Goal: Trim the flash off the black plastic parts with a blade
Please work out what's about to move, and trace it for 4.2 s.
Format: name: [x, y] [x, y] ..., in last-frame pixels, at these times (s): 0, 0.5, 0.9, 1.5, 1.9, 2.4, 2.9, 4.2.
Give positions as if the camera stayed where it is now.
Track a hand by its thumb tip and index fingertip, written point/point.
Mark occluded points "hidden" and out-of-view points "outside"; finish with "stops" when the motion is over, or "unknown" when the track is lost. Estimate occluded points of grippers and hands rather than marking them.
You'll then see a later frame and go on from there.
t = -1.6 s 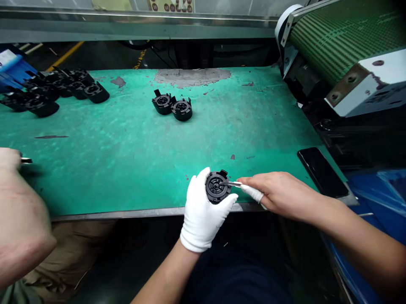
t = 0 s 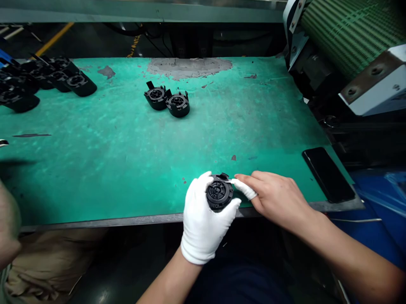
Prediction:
small metal trimming blade: [231, 182] [235, 193] [235, 190] [228, 185] [229, 199] [225, 201] [240, 189] [220, 196]
round black plastic part: [219, 193] [218, 193] [212, 191] [208, 188] [210, 194] [212, 193] [208, 201] [206, 200]
left hand: [233, 200]/[214, 180] [236, 199]/[215, 181] [226, 204]/[210, 172] [219, 210]/[211, 169] [227, 209]/[208, 173] [228, 208]/[209, 173] [200, 204]/[204, 173] [218, 204]/[195, 181]
right hand: [249, 189]/[235, 180] [259, 203]/[245, 193] [256, 197]/[243, 189] [252, 186]/[234, 181] [255, 209]/[233, 200] [252, 215]/[229, 201] [264, 206]/[241, 197] [239, 203]/[225, 194]

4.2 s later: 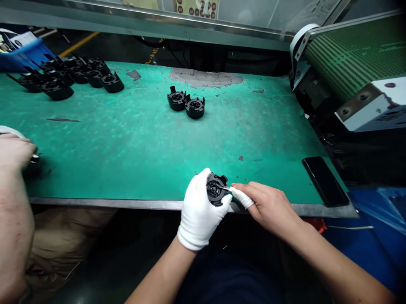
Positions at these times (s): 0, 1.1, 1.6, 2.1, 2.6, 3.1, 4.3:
small metal trimming blade: [228, 189] [233, 193] [231, 199] [228, 196] [235, 190] [212, 228] [229, 175]
round black plastic part: [216, 189] [214, 189] [216, 188] [215, 189] [213, 188] [207, 191] [200, 185]
left hand: [226, 195]/[208, 171] [223, 200]/[214, 170] [225, 201]/[220, 170] [224, 201]/[222, 172] [228, 203]/[212, 172] [224, 201]/[198, 174] [212, 195]/[195, 167]
right hand: [245, 196]/[232, 187] [255, 202]/[236, 193] [257, 207]/[232, 195] [254, 203]/[230, 194] [242, 203]/[230, 204] [214, 238]/[209, 253] [248, 187]/[234, 176]

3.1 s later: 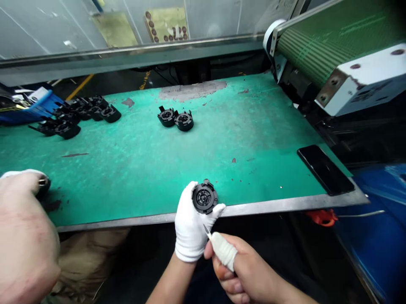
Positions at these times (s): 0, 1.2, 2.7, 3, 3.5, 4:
small metal trimming blade: [209, 234] [226, 179] [233, 216] [221, 218] [220, 216] [247, 226]
round black plastic part: [204, 198] [197, 193] [208, 215] [210, 214] [210, 215] [227, 234]
left hand: [222, 205]/[194, 183] [209, 200]/[190, 176] [215, 214]/[208, 209] [210, 212]/[206, 206] [206, 212]/[205, 207] [214, 244]/[206, 213]
right hand: [210, 243]/[208, 258] [245, 188]/[230, 179] [233, 229]/[223, 222] [228, 224]/[226, 244] [226, 219]/[229, 237] [231, 236]/[225, 223]

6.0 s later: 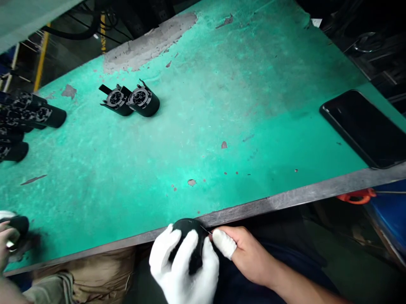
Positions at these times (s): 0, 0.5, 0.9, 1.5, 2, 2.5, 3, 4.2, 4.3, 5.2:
small metal trimming blade: [208, 232] [208, 229] [208, 230] [207, 232] [207, 231] [205, 227] outside [185, 203] [186, 202] [179, 227]
round black plastic part: [188, 240] [190, 241] [189, 238] [190, 242] [192, 243] [192, 244] [188, 283] [163, 222] [163, 223] [159, 245]
left hand: [201, 235]/[195, 237] [201, 236]/[196, 239] [201, 235]/[194, 235] [203, 241]/[202, 245] [204, 240]/[204, 248] [203, 243]/[204, 250] outside/[164, 247] [155, 237]/[166, 202] [155, 238]/[166, 203] [164, 260]/[166, 218]
right hand: [215, 236]/[219, 255] [215, 234]/[218, 251] [215, 233]/[222, 252] [216, 236]/[213, 248] [214, 232]/[219, 250] [211, 231]/[219, 247] outside [196, 210]/[181, 205] [198, 207]/[182, 205] [213, 227]/[183, 224]

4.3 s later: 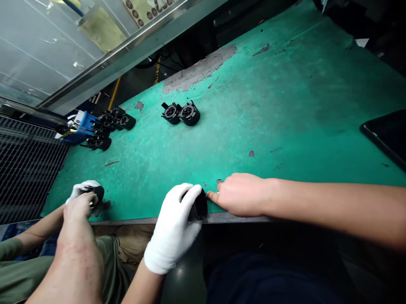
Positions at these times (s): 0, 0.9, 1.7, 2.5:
small metal trimming blade: [214, 194] [209, 210] [220, 199] [214, 203]
left hand: [189, 216]/[201, 190] [194, 236]/[200, 201] [199, 214]/[205, 189] [189, 215]/[193, 187]
right hand: [224, 200]/[210, 197] [237, 217]/[212, 210] [232, 207]/[213, 196] [241, 207]/[216, 199]

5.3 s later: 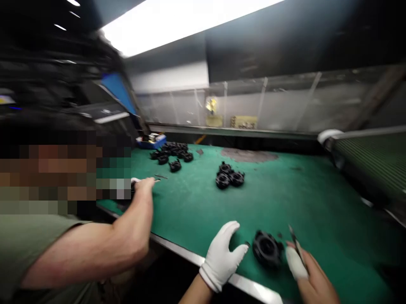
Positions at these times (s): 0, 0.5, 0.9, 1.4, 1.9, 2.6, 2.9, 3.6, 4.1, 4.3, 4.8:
small metal trimming blade: hidden [298, 267] [292, 267] [297, 264] [303, 254] [303, 223] [283, 245] [259, 229] [275, 247] [263, 250] [270, 237]
round black plastic part: [268, 249] [269, 253] [270, 256] [270, 255] [250, 238] [249, 240] [242, 236] [243, 234] [240, 243] [240, 242] [242, 239]
left hand: [243, 249]/[236, 223] [278, 274]/[268, 229] [277, 274]/[270, 233] [278, 275]/[269, 232] [237, 227]/[228, 204] [257, 253]/[248, 218] [234, 228]/[230, 204] [253, 246]/[239, 216] [236, 245]/[238, 221] [245, 253]/[231, 218] [254, 252]/[238, 222]

